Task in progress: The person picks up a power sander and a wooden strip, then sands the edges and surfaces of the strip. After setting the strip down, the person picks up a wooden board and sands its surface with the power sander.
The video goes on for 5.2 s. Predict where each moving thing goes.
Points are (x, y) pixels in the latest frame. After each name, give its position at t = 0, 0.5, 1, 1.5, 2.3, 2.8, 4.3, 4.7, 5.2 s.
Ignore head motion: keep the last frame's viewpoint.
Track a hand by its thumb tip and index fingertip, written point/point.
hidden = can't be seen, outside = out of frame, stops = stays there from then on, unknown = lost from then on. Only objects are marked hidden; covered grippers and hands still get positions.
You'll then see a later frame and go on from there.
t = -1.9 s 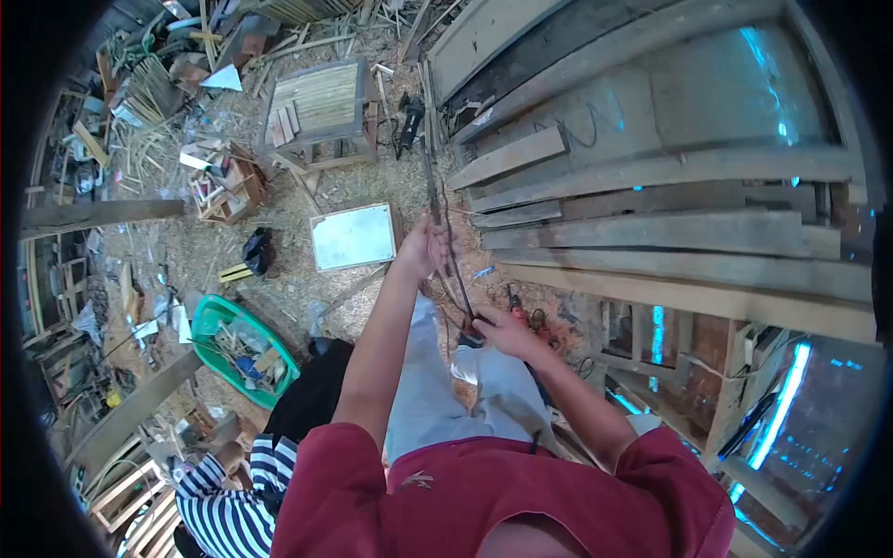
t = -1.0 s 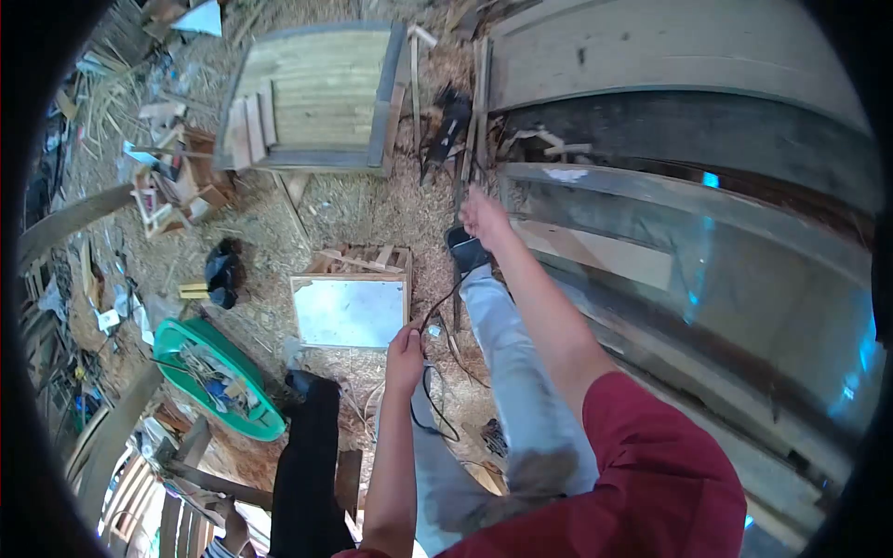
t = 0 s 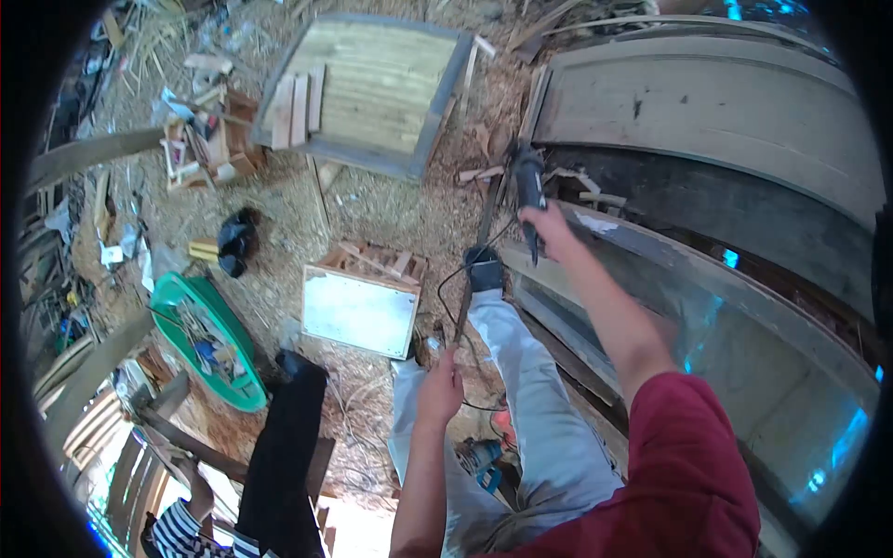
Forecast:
black corded disc sander: (529, 188) (745, 516) hidden hidden outside outside outside outside outside
left hand: (456, 372)/(452, 348) (347, 524)/(334, 501) unknown
right hand: (518, 215)/(525, 209) outside/(695, 547) unknown

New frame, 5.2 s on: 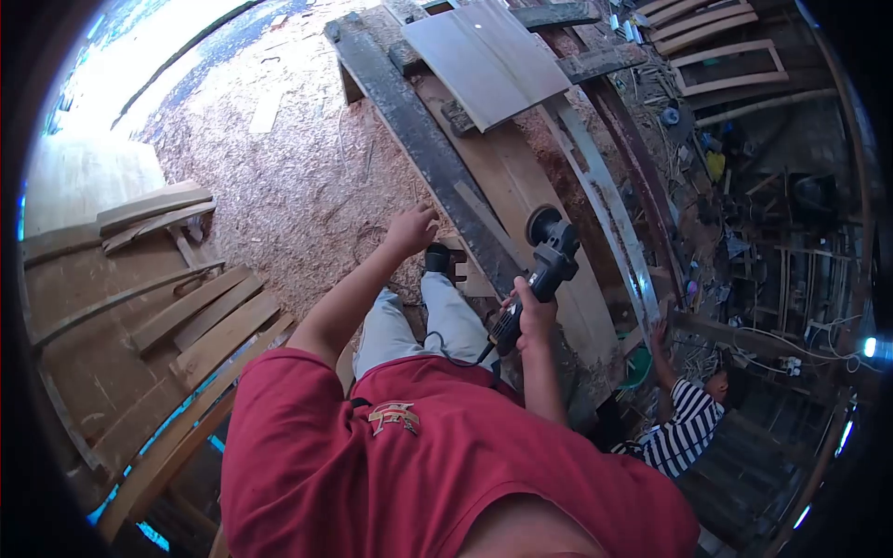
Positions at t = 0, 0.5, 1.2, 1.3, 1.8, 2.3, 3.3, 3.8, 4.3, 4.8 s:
black corded disc sander: (548, 272) (563, 261) (546, 175) (529, 158) (375, 67) outside (369, 38) (353, 48) (348, 53) (361, 51)
narrow pale wooden strip: (486, 220) (497, 236) (357, 190) (331, 193) (276, 195) (284, 107) (341, 82) stops
left hand: (433, 229)/(434, 217) (479, 205)/(485, 193) (372, 224)/(352, 229) (353, 228)/(334, 236) (289, 222)/(274, 226) (272, 134)/(259, 133) (315, 83)/(308, 93) (309, 77)/(301, 86) stops
right hand: (519, 282)/(523, 284) (540, 276)/(548, 270) (526, 200)/(532, 189) (510, 183)/(515, 173) (363, 100)/(367, 97) outside (353, 44)/(361, 51) (337, 56)/(346, 58) (333, 62)/(342, 65) (345, 58)/(355, 63)

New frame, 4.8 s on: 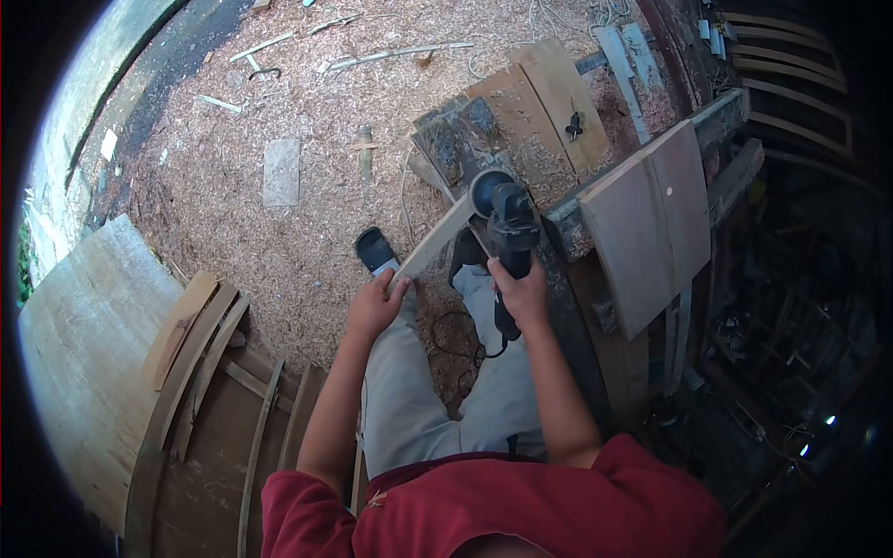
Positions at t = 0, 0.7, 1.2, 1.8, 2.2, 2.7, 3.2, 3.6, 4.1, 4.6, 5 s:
black corded disc sander: (512, 234) (528, 246) (527, 232) (500, 242) (472, 261) (510, 254) (525, 244) (484, 263) (476, 267) (505, 261) (523, 249)
narrow pale wooden strip: (442, 233) (430, 217) (426, 213) (424, 218) (420, 228) (428, 226) (432, 224) (429, 227) (425, 229) (432, 226) (433, 226)
left hand: (408, 279)/(392, 285) (379, 250)/(362, 257) (375, 238)/(355, 246) (368, 236)/(354, 248) (370, 243)/(359, 255) (367, 247)/(357, 256) (366, 246)/(355, 257) stops
right hand: (491, 262)/(501, 255) (508, 277)/(521, 266) (510, 263)/(518, 256) (486, 277)/(499, 264) (463, 298)/(479, 282) (500, 291)/(512, 275) (510, 285)/(518, 275) (481, 295)/(495, 281) (477, 303)/(490, 286) (495, 300)/(508, 286) (509, 287)/(521, 276)

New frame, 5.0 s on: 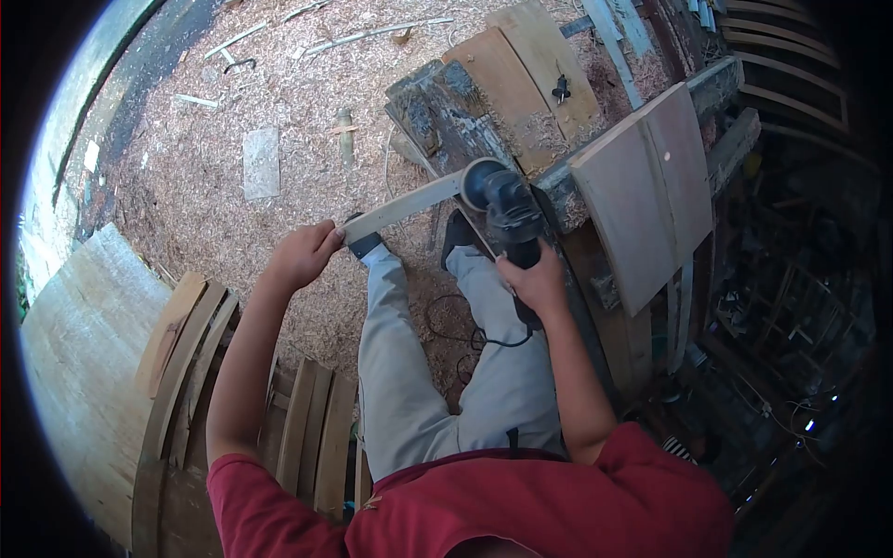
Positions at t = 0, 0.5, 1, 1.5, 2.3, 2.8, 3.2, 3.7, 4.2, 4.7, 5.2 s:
black corded disc sander: (512, 220) (485, 236) (468, 241) (546, 226) (525, 203) (477, 221) (490, 227) (512, 212) (514, 216) (474, 235) (548, 231)
left hand: (342, 230)/(327, 245) (343, 234)/(330, 249) (346, 236)/(331, 249) (353, 248)/(340, 239) (344, 243)/(329, 236) (343, 241)/(329, 235) (349, 238)/(329, 235) (345, 240)/(328, 234) (347, 243)/(327, 239) (355, 251)/(332, 247) (359, 246)/(342, 235)
right hand: (498, 262)/(511, 251) (479, 277)/(491, 260) (466, 278)/(482, 258) (526, 264)/(534, 257) (511, 246)/(520, 235) (474, 262)/(487, 243) (486, 270)/(500, 250) (502, 253)/(514, 237) (503, 258)/(516, 240) (471, 274)/(488, 254) (533, 270)/(541, 260)

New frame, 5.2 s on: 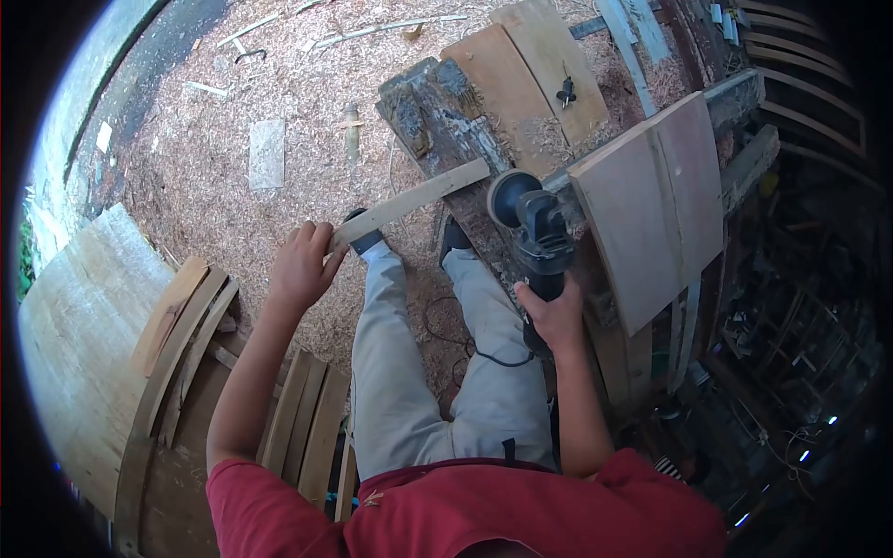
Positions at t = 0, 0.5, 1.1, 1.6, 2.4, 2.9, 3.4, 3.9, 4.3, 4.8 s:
black corded disc sander: (540, 244) (513, 226) (462, 232) (457, 244) (495, 236) (460, 252) (444, 252) (468, 251) (533, 229) (531, 244)
right hand: (521, 284)/(530, 274) (498, 265)/(513, 246) (457, 275)/(476, 251) (459, 283)/(477, 262) (484, 278)/(500, 259) (455, 292)/(472, 273) (446, 291)/(463, 272) (466, 291)/(484, 267) (515, 267)/(527, 253) (511, 282)/(524, 266)

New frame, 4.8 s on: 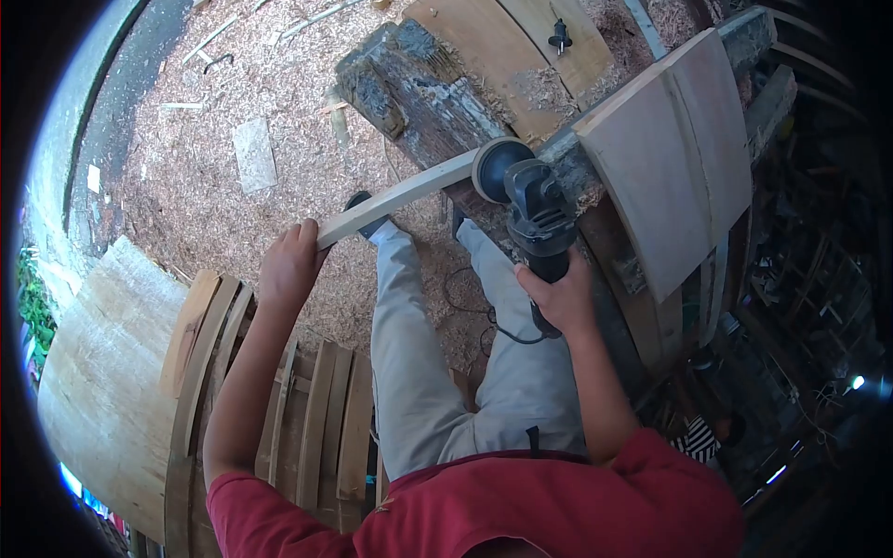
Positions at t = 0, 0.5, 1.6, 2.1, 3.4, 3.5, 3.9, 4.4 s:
black corded disc sander: (539, 220) (515, 223) (478, 231) (443, 246) (557, 228) (561, 245) (575, 257) (584, 255)
narrow pale wooden strip: (399, 194) (396, 196) (399, 195) (380, 217) (403, 211) (390, 216) (414, 197) (438, 171)
left hand: (324, 245)/(310, 232) (325, 248)/(307, 244) (325, 246)/(306, 242) (333, 253)/(314, 250) (335, 262)/(315, 261) (331, 268)/(313, 262) (382, 261)/(374, 238) (408, 222)/(399, 185)
right hand: (520, 268)/(534, 246) (499, 272)/(516, 247) (477, 280)/(495, 255) (452, 294)/(469, 270) (541, 275)/(555, 257) (539, 294)/(553, 274) (552, 313)/(555, 294) (570, 312)/(570, 297)

